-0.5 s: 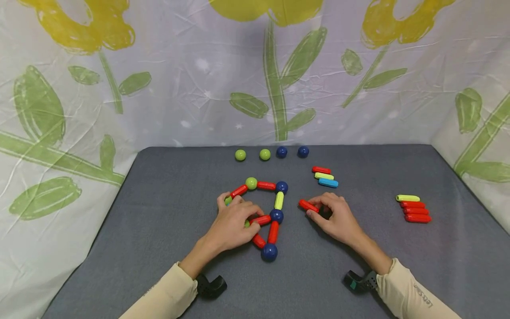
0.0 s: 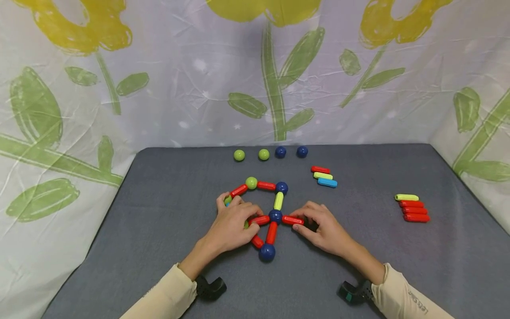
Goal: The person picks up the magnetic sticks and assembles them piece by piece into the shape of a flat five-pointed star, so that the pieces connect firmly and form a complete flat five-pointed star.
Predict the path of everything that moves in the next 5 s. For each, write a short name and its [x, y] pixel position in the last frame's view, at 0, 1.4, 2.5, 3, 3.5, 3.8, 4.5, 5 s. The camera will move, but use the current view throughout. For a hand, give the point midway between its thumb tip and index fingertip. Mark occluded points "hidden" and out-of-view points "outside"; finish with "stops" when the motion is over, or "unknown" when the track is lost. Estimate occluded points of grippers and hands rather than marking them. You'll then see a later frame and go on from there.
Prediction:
magnetic stick-and-ball star assembly: [259, 214] [260, 217] [259, 217] [262, 217] [262, 220] [259, 221] [256, 225] [256, 225]
red magnetic stick: [293, 221] [291, 228] [291, 228] [294, 229] [294, 234] [286, 238] [280, 246] [283, 237]
light blue magnetic stick: [328, 183] [326, 182] [322, 195] [306, 205] [304, 209] [298, 213] [295, 226] [292, 223]
left hand: [253, 219] [250, 221] [251, 221] [254, 223] [253, 225] [246, 225] [270, 241] [272, 235]
right hand: [285, 221] [319, 187] [313, 197] [299, 207] [295, 209] [293, 212] [289, 223] [286, 228]

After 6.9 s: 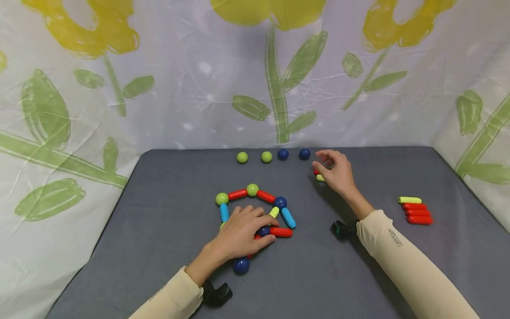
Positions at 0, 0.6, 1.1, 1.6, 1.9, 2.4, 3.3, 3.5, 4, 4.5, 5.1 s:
red magnetic stick: [281, 232] [281, 232] [281, 232] [281, 232] [281, 232] [281, 229] [279, 234] [275, 236] [272, 240] [267, 248] [265, 251]
light blue magnetic stick: [288, 218] [288, 218] [288, 218] [288, 218] [288, 218] [288, 218] [290, 222] [290, 226] [289, 234] [284, 242] [282, 249]
dark blue magnetic ball: [304, 154] [300, 162] [300, 188] [302, 228] [299, 231] [298, 230] [297, 240] [292, 246] [285, 254] [276, 262] [271, 267]
right hand: [307, 161] [291, 161] [290, 189] [293, 228] [290, 232] [289, 230] [289, 216] [291, 213] [288, 219] [287, 225] [323, 188]

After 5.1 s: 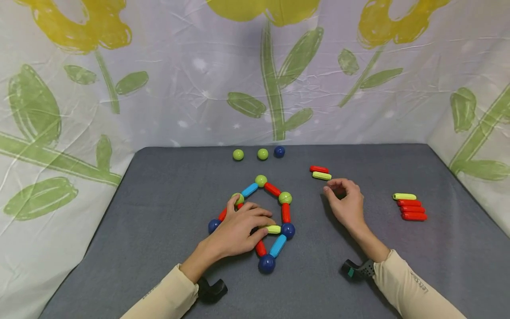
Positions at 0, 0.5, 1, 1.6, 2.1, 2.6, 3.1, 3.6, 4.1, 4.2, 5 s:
lime green magnetic stick: [322, 175] [320, 176] [323, 189] [301, 214] [298, 221] stops
right hand: [318, 186] [313, 184] [317, 188] [294, 213] [290, 221] [295, 208] [306, 193] [305, 193] [308, 189] [311, 186] [309, 171]

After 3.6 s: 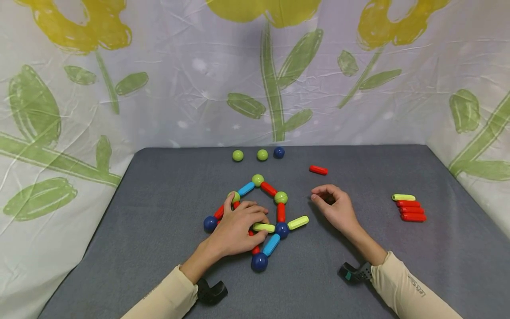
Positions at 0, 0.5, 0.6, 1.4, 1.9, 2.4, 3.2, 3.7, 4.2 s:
red magnetic stick: [318, 169] [318, 169] [318, 169] [317, 174] [312, 190] [302, 201] [295, 207] stops
right hand: [305, 194] [308, 190] [310, 187] [308, 172] [302, 189] [293, 201] [290, 203] [286, 210] [284, 218]

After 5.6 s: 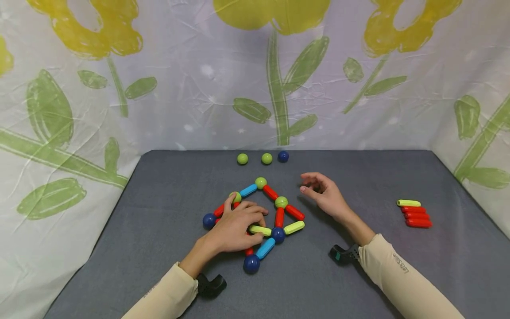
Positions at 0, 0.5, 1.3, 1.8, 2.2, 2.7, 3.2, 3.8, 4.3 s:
dark blue magnetic ball: [283, 157] [283, 157] [292, 177] [308, 197] [311, 216] [309, 223] [309, 223] [310, 225] [311, 229]
right hand: [294, 182] [281, 159] [283, 176] [300, 198] [304, 216] [302, 223] [302, 223] [300, 213] [294, 220]

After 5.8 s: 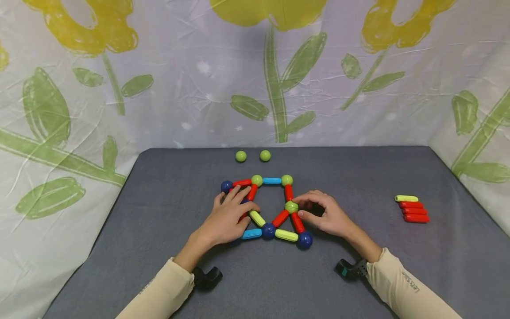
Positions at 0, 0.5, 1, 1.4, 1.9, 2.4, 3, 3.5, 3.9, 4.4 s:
magnetic stick-and-ball star assembly: [265, 214] [262, 217] [260, 218] [256, 221] stops
lime green magnetic stick: [287, 236] [278, 243] [276, 244] [268, 251] [267, 251] [267, 251] [267, 251] [267, 251] [262, 251] [261, 251]
red magnetic stick: [298, 222] [291, 232] [291, 234] [284, 241] [283, 241] [283, 241] [283, 241] [283, 241] [279, 242] [278, 242]
dark blue magnetic ball: [304, 240] [295, 252] [293, 253] [284, 262] [283, 261] [283, 261] [283, 261] [283, 261] [277, 262] [276, 262]
bunch of red and lime magnetic sticks: [413, 209] [413, 209] [413, 209] [413, 209] [413, 209] [412, 210] [370, 197] [336, 187] stops
red magnetic stick: [417, 219] [417, 219] [417, 219] [417, 219] [417, 219] [416, 220] [372, 206] [337, 196] stops
left hand: [248, 213] [262, 222] [262, 231] [258, 233] unknown
right hand: [291, 208] [291, 209] [292, 209] [290, 210] [338, 202] [399, 205] [355, 196] [324, 187] [330, 193] [327, 198]

